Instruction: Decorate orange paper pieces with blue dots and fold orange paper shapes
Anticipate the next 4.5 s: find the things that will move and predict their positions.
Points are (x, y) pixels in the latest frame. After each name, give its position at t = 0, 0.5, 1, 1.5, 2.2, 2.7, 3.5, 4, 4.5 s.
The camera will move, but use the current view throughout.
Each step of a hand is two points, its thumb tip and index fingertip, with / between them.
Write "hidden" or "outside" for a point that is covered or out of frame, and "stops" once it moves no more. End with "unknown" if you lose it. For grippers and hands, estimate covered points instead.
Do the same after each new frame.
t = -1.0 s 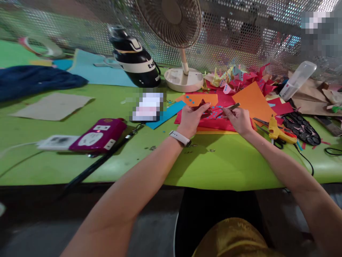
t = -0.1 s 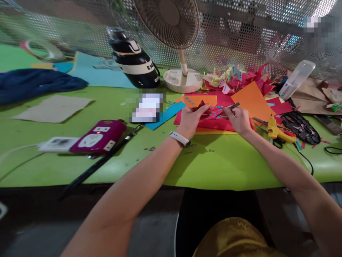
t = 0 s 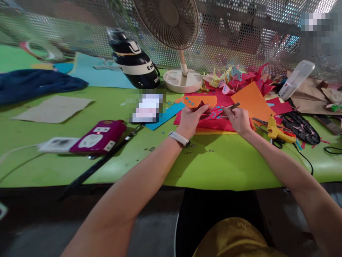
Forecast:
folded orange paper with blue dots: (199, 101) (204, 106) (211, 111) (209, 109) (208, 109) (208, 109) (210, 110) (218, 119) (219, 119)
metal tweezers: (230, 108) (241, 99) (241, 100) (243, 99) (238, 110) (246, 115) (252, 111) (255, 110) (256, 110)
left hand: (210, 105)/(207, 105) (216, 111)/(212, 111) (223, 118)/(220, 117) (222, 116)/(218, 116) (220, 115)/(215, 115) (219, 115)/(215, 115) (223, 117)/(218, 117) (232, 126)/(227, 126) (233, 127)/(228, 128)
right hand: (221, 106)/(222, 116) (234, 94)/(231, 104) (235, 94)/(231, 103) (236, 92)/(233, 102) (230, 111)/(233, 116) (240, 115)/(240, 119) (249, 106)/(246, 113) (255, 102)/(251, 110) (255, 102)/(251, 110)

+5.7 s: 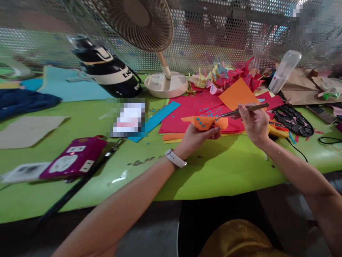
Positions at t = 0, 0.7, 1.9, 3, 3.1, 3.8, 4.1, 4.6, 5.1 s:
left hand: (223, 128)/(217, 128) (223, 128)/(218, 129) (222, 132)/(218, 131) (222, 132)/(218, 132) stops
right hand: (239, 106)/(238, 110) (237, 110)/(236, 112) (243, 105)/(244, 108) (246, 102)/(245, 107) (246, 101)/(245, 107) stops

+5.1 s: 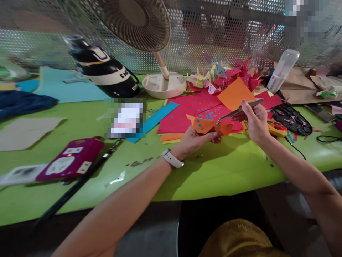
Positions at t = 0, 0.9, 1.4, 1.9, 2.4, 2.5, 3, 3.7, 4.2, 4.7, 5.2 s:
folded orange paper with blue dots: (208, 125) (208, 125) (207, 123) (194, 114) (192, 111) (193, 112) (192, 112) (194, 113) (195, 112) (195, 111) (192, 111)
metal tweezers: (240, 110) (240, 111) (241, 111) (236, 114) (233, 151) stops
yellow hot glue gun: (274, 130) (274, 130) (274, 130) (274, 130) (274, 130) (274, 130) (270, 128) (253, 100) (238, 109) (234, 120) (231, 121)
left hand: (220, 134)/(218, 134) (220, 134)/(216, 133) (219, 132)/(216, 132) (209, 120)/(206, 120) (208, 118)/(204, 119) stops
right hand: (242, 101)/(241, 108) (242, 101)/(241, 109) (242, 101)/(241, 109) (231, 115)/(229, 116) (253, 144)/(238, 142) (265, 135)/(253, 128) (272, 133)/(269, 124) (241, 114)/(242, 111) (229, 122)/(229, 118) (224, 128)/(223, 123) (224, 127)/(225, 122)

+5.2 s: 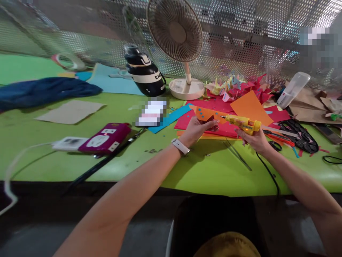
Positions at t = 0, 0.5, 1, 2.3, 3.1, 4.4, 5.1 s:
folded orange paper with blue dots: (208, 114) (209, 115) (209, 115) (208, 115) (208, 115) (203, 111) (200, 107)
yellow hot glue gun: (246, 124) (244, 125) (244, 125) (243, 126) (243, 126) (263, 119) (272, 142)
left hand: (219, 122)/(216, 121) (220, 123)/(217, 122) (220, 123)/(217, 122) (220, 123)/(217, 122) (221, 124)/(217, 122) (216, 117)/(212, 117) (211, 112)/(208, 111)
right hand: (234, 132)/(235, 128) (232, 132)/(233, 128) (233, 132)/(234, 129) (232, 131)/(233, 128) (232, 132)/(232, 129) (261, 126)/(265, 121) (272, 140)/(272, 139)

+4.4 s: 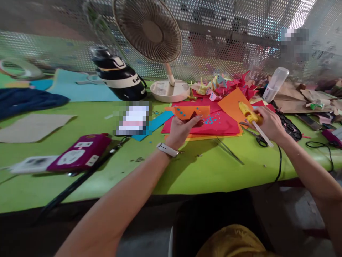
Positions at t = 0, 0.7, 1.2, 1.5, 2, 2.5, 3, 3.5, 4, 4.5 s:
folded orange paper with blue dots: (189, 111) (185, 108) (183, 107) (183, 109) (179, 106) (181, 109) (181, 109) (183, 109) stops
metal tweezers: (230, 151) (230, 151) (233, 151) (235, 133) (234, 129) (229, 106) (230, 110) (226, 115) (225, 117) (223, 118)
yellow hot glue gun: (249, 114) (259, 135) (259, 131) stops
left hand: (203, 117)/(200, 117) (198, 112)/(195, 111) (194, 112)/(192, 112) (194, 113)/(191, 113) (189, 110)/(186, 111) (191, 112)/(189, 113) (193, 112)/(190, 113) (195, 113)/(192, 113) (196, 113)/(193, 113) (197, 114)/(195, 114)
right hand: (249, 121)/(252, 116) (260, 133)/(260, 132) (236, 155)/(227, 156) (233, 134)/(229, 134) (227, 135)/(226, 138) (221, 107)/(222, 109) (219, 109)/(220, 113) (215, 115)/(217, 118) (213, 117)/(215, 119) (212, 118)/(214, 120)

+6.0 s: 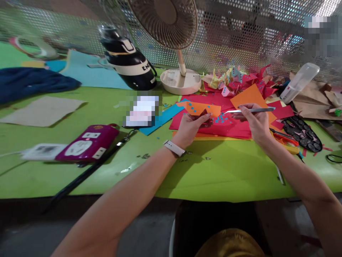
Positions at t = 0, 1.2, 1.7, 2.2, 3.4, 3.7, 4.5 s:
folded orange paper with blue dots: (200, 109) (207, 116) (207, 116) (207, 116) (208, 116) (207, 116) (206, 114)
metal tweezers: (248, 111) (245, 115) (245, 115) (245, 115) (245, 116) (245, 116) (261, 106)
left hand: (213, 114)/(209, 115) (221, 122)/(218, 121) (221, 121)/(218, 120) (219, 119)/(219, 119) (220, 122)/(218, 121) (220, 122)/(218, 121) (217, 120)/(214, 119)
right hand: (239, 106)/(239, 108) (237, 108)/(237, 111) (237, 109)/(237, 112) (237, 109)/(237, 112) (239, 108)/(239, 111) (239, 108)/(239, 112) (257, 94)/(252, 105)

